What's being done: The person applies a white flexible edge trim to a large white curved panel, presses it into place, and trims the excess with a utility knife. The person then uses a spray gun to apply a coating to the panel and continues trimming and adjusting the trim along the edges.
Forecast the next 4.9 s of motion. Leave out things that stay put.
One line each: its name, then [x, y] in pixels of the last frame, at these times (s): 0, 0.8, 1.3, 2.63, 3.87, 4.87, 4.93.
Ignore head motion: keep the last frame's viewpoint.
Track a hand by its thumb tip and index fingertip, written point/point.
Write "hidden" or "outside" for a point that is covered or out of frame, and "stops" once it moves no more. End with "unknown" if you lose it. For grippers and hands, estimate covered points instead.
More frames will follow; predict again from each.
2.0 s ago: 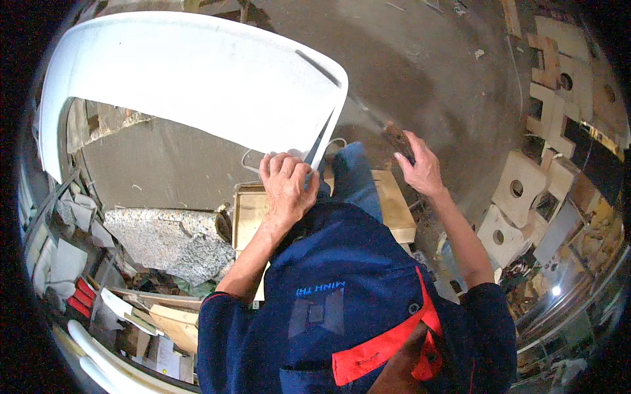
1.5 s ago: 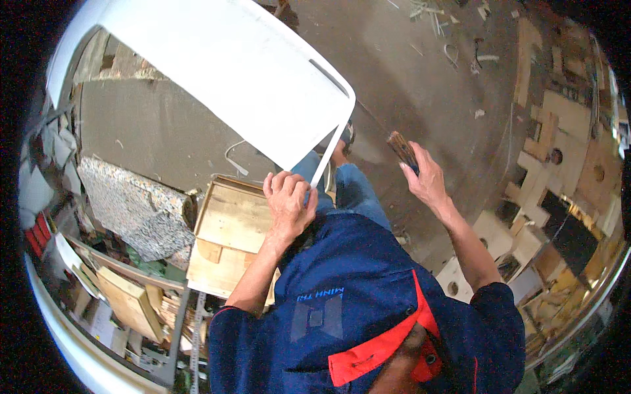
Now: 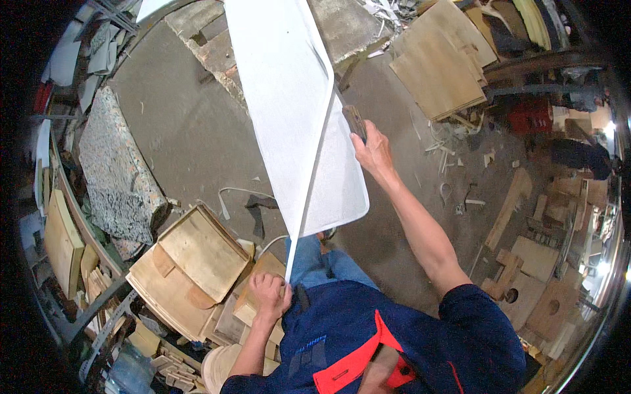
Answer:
long knife with wooden handle: [343, 101] [335, 69] [315, 25] outside outside outside outside
long white foam trim strip: [330, 84] [325, 65] [301, 44] [285, 22] stops
left hand: [288, 286]/[282, 283] [327, 118]/[315, 111] [305, 124]/[300, 122] [297, 30]/[272, 25] outside outside outside
right hand: [353, 135]/[365, 122] [343, 97]/[354, 89] [326, 48]/[337, 46] outside outside outside outside

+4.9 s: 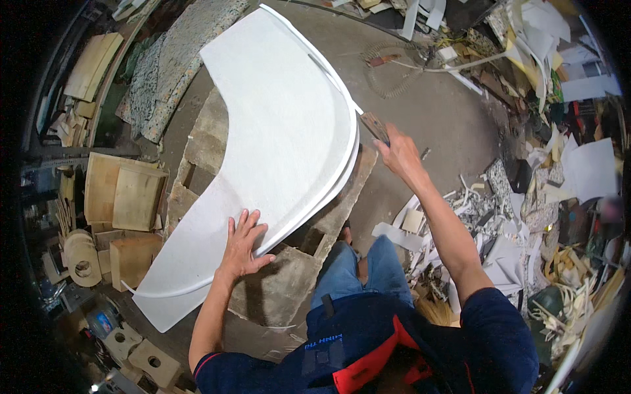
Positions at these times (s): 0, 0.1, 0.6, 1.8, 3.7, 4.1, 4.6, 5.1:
long knife with wooden handle: [357, 108] [356, 106] [332, 58] [279, 14] [275, 118] stops
long white foam trim strip: [320, 200] [320, 200] [320, 200] [352, 157] [325, 233] [328, 250] [338, 230] [244, 237]
left hand: [272, 259]/[263, 227] [273, 257]/[263, 228] [351, 134]/[325, 127] [350, 125]/[338, 126] [265, 166]/[255, 172] [268, 166]/[256, 171] [273, 147]/[265, 155] [234, 258]/[232, 266]
right hand: [378, 145]/[388, 130] [376, 139]/[386, 125] [349, 82]/[358, 73] [292, 28]/[300, 23] outside/[314, 11] outside/[271, 12] [290, 13]/[290, 24] [312, 124]/[308, 93]

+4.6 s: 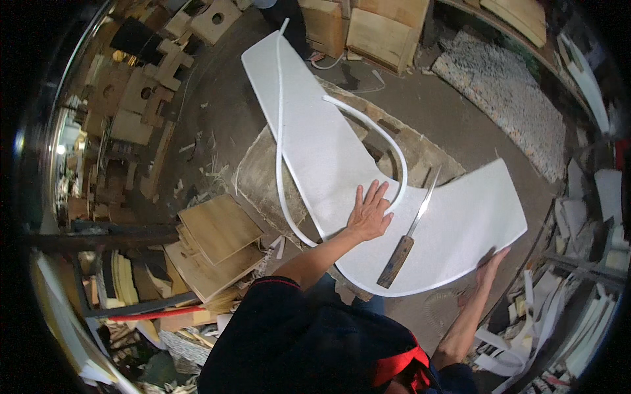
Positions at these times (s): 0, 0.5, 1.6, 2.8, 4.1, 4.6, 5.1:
long knife with wooden handle: [411, 231] [411, 232] [422, 231] outside outside outside outside
long white foam trim strip: [311, 242] [307, 155] [247, 143] hidden hidden hidden hidden
left hand: [389, 217]/[384, 207] [301, 157]/[294, 152] [234, 151]/[232, 147] [346, 284]/[342, 283] [417, 360]/[413, 356] [415, 355]/[412, 350] [421, 348]/[420, 343]
right hand: [509, 249]/[504, 243] [400, 254]/[428, 255] [413, 253]/[434, 255] outside outside outside [476, 389]/[473, 391]

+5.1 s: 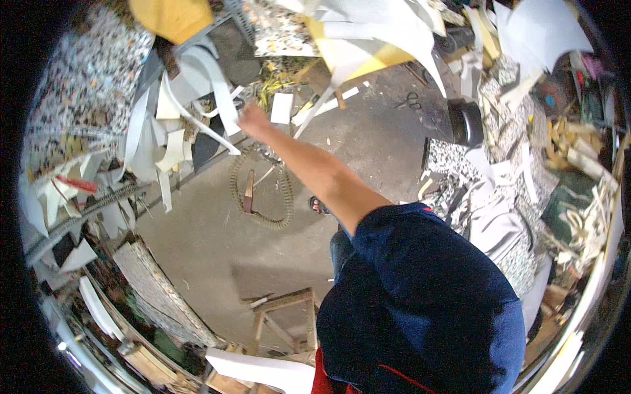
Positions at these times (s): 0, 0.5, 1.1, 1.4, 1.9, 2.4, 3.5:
blue and white pen: hidden hidden hidden hidden hidden [378, 139] [307, 352]
left hand: [297, 310]/[298, 310] [257, 286]/[255, 283] [366, 222]/[355, 224] [400, 185]/[381, 187] [396, 167]/[375, 180] [402, 153]/[385, 165] [332, 349]/[338, 337]
right hand: [239, 124]/[247, 110] [441, 204]/[444, 205] [401, 141]/[404, 142] [393, 106]/[396, 106] [356, 69]/[360, 66] [384, 149]/[388, 146] [314, 357]/[320, 351]

